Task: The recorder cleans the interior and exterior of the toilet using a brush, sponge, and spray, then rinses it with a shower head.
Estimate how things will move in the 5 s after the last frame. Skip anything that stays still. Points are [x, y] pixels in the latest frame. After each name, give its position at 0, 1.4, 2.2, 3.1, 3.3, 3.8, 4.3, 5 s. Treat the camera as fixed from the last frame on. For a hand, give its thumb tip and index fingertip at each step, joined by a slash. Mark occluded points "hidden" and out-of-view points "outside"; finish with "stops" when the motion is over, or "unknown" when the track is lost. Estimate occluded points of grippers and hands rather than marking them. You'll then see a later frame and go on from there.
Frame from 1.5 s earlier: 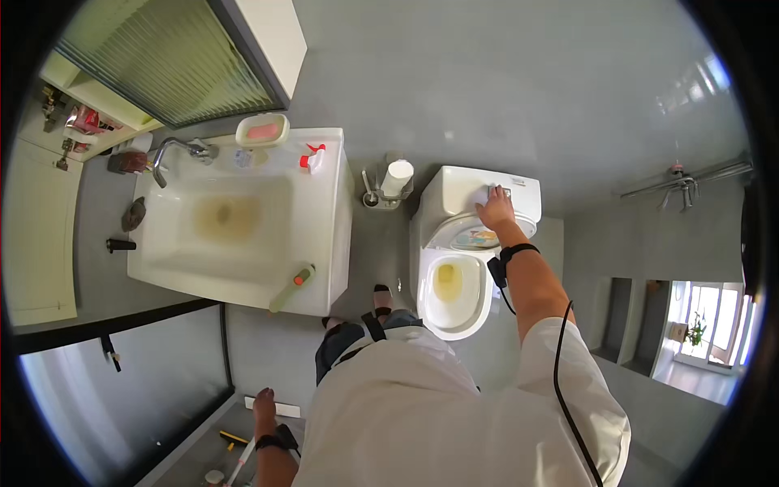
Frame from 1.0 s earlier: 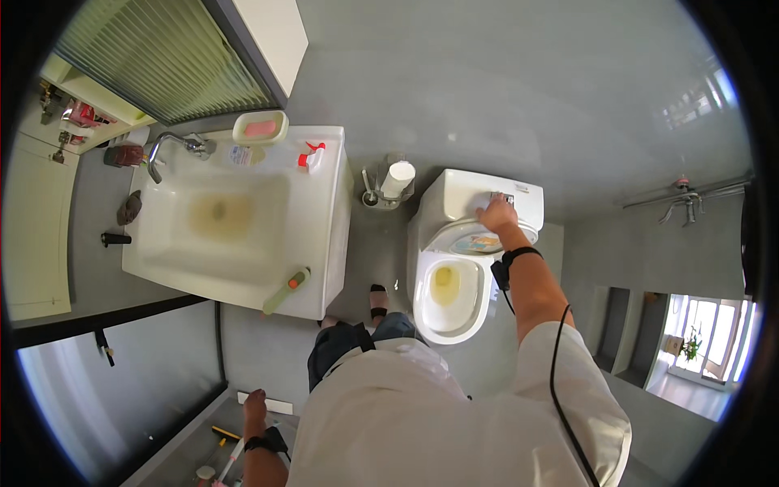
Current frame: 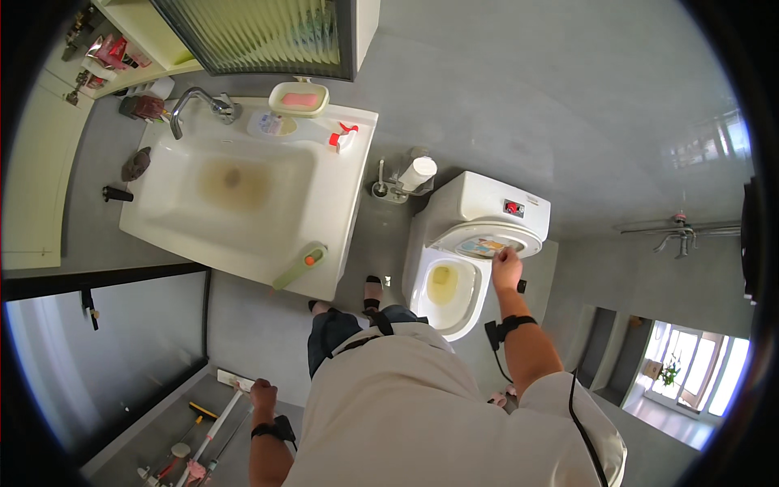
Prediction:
left hand: [273, 388]/[269, 386] [264, 389]/[263, 385] [263, 388]/[263, 386] [261, 383]/[262, 380] [255, 372]/[255, 369] [268, 379]/[267, 369] [270, 353]/[264, 343] [294, 411]/[290, 405]
right hand: [496, 253]/[501, 258] [513, 208]/[516, 199] [516, 211]/[519, 197] [509, 214]/[509, 203] [510, 216]/[511, 197] [531, 265]/[529, 267] [478, 297]/[486, 292] [480, 311]/[483, 313]

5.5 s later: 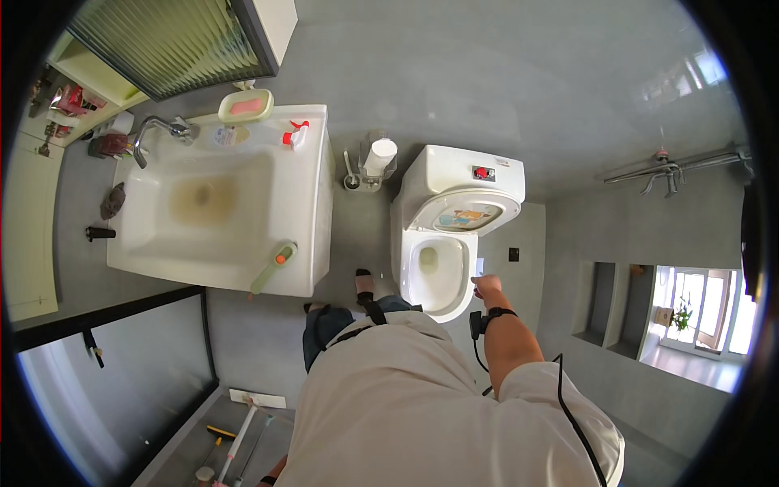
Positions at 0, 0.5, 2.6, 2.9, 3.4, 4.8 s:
left hand: [296, 416]/[293, 411] [284, 414]/[281, 410] [260, 370]/[264, 369] [264, 386]/[267, 382] [260, 372]/[264, 371] [261, 386]/[265, 382]
right hand: [471, 278]/[475, 281] [470, 280]/[474, 283] [484, 183]/[493, 170] [492, 178]/[494, 170] [478, 179]/[476, 170] [485, 176]/[486, 169]

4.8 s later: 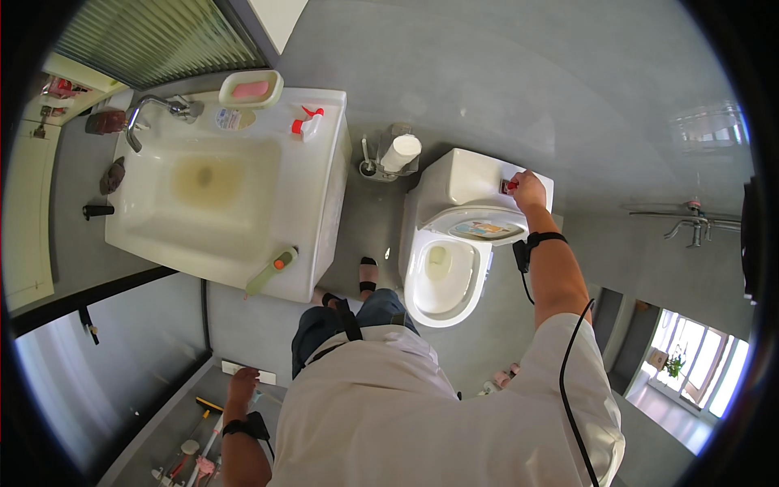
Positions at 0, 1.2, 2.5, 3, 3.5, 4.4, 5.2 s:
white toilet tank lid with red button: [502, 183] [502, 183] [502, 183] [502, 183] [491, 190] [488, 200] [540, 245]
toilet seat and cover with cartoon sticker: [480, 225] [480, 225] [480, 225] [486, 228] [496, 222] [531, 208] [531, 208]
left hand: [251, 373]/[255, 369] [261, 372]/[265, 367] [300, 334]/[303, 325] [428, 220]/[429, 210] [443, 185]/[428, 173] [453, 190]/[437, 185] [512, 215]/[498, 205]
right hand: [512, 190]/[514, 182] [404, 233]/[410, 236] [485, 276]/[487, 273] [535, 218]/[537, 215] [513, 231]/[514, 234] [552, 195]/[542, 208] [599, 242]/[585, 251]

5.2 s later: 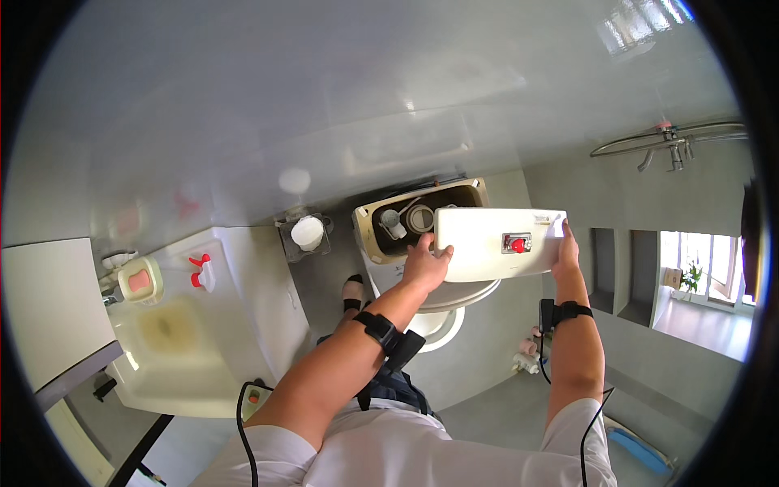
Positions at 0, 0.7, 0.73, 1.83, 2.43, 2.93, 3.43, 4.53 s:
white toilet tank lid with red button: [502, 245] [480, 237] [480, 237] [477, 247] [494, 253] [502, 263] [490, 254] [427, 220]
left hand: [451, 249]/[434, 239] [426, 231]/[421, 230] [426, 231]/[419, 229] [429, 241]/[418, 241] [441, 255]/[428, 253] [449, 265]/[441, 262] [433, 260]/[424, 257] [373, 241]/[364, 239]
right hand: [566, 218]/[554, 228] [548, 217]/[543, 228] [549, 217]/[543, 227] [548, 225]/[544, 238] [562, 226]/[554, 237] [568, 239]/[559, 250] [557, 227]/[548, 237] [481, 190]/[495, 200]

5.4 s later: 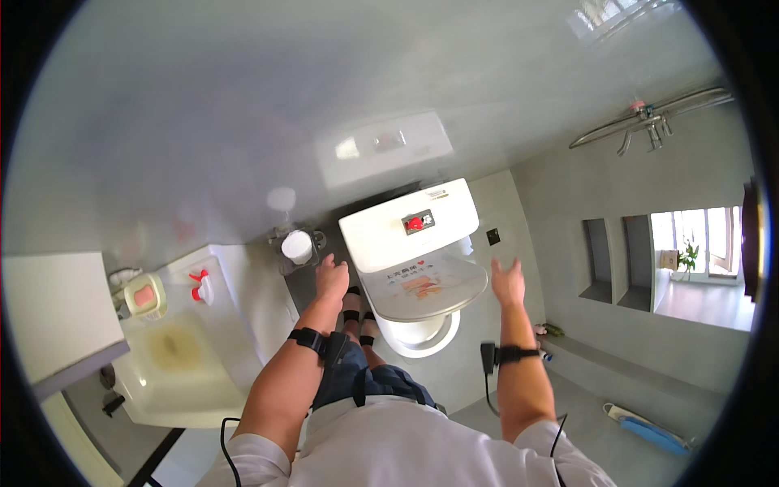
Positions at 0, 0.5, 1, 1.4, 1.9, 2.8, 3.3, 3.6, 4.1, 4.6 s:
toilet seat and cover with cartoon sticker: [424, 287] [424, 261] stops
white toilet brush: hidden hidden [284, 257] [284, 257] [283, 243] [337, 393] [337, 399] [334, 402] [325, 403] [332, 409]
clear spray bottle with red trigger: [186, 291] [186, 291] [186, 291] [186, 291] [186, 291] [186, 291] [186, 291] [181, 282] [203, 284] [261, 301]
left hand: [343, 263]/[332, 257] [340, 302]/[341, 297] [332, 335]/[330, 325] [356, 375]/[355, 366] [352, 391]/[354, 386] [342, 376]/[356, 379] [343, 410]/[348, 402] [343, 415]/[345, 400] [334, 415]/[333, 399] [338, 419]/[335, 400]
right hand: [489, 261]/[510, 261] [443, 249]/[450, 243] [414, 285]/[418, 285] [321, 324]/[324, 296] [278, 258]/[282, 234] [365, 413]/[342, 401] [279, 352]/[270, 338] [213, 285]/[204, 257] [237, 275]/[227, 254] [296, 289]/[295, 269]

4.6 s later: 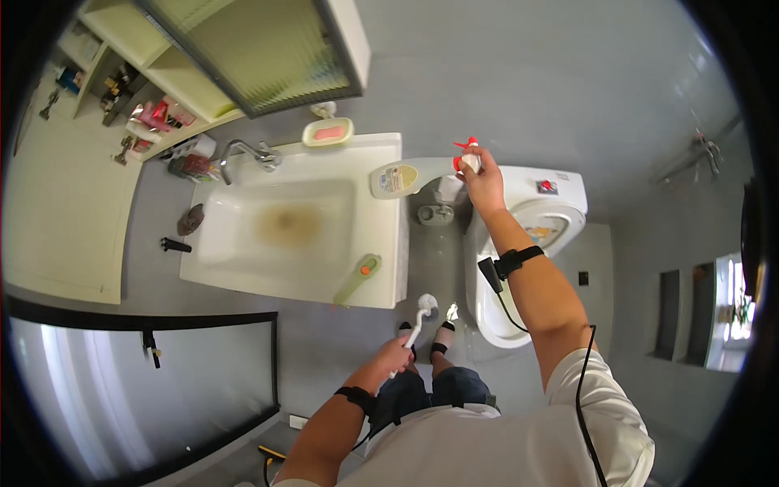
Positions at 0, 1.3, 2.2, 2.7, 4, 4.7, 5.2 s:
white toilet brush: [416, 329] [431, 351] [455, 357] [448, 345] [495, 231] [487, 219] [484, 222]
clear spray bottle with red trigger: [422, 173] [550, 390] [562, 316] [533, 302] [540, 340] [510, 312] [506, 349]
left hand: [409, 352]/[412, 335] [417, 362]/[419, 345] [441, 377]/[434, 362] [438, 367]/[431, 353] [513, 219]/[508, 218] [506, 199]/[501, 202] [497, 201]/[496, 207]
right hand: [457, 169]/[462, 154] [566, 361]/[564, 359] [564, 290]/[564, 290] [526, 284]/[531, 280] [546, 308]/[549, 309] [507, 301]/[512, 305] [502, 343]/[506, 341]

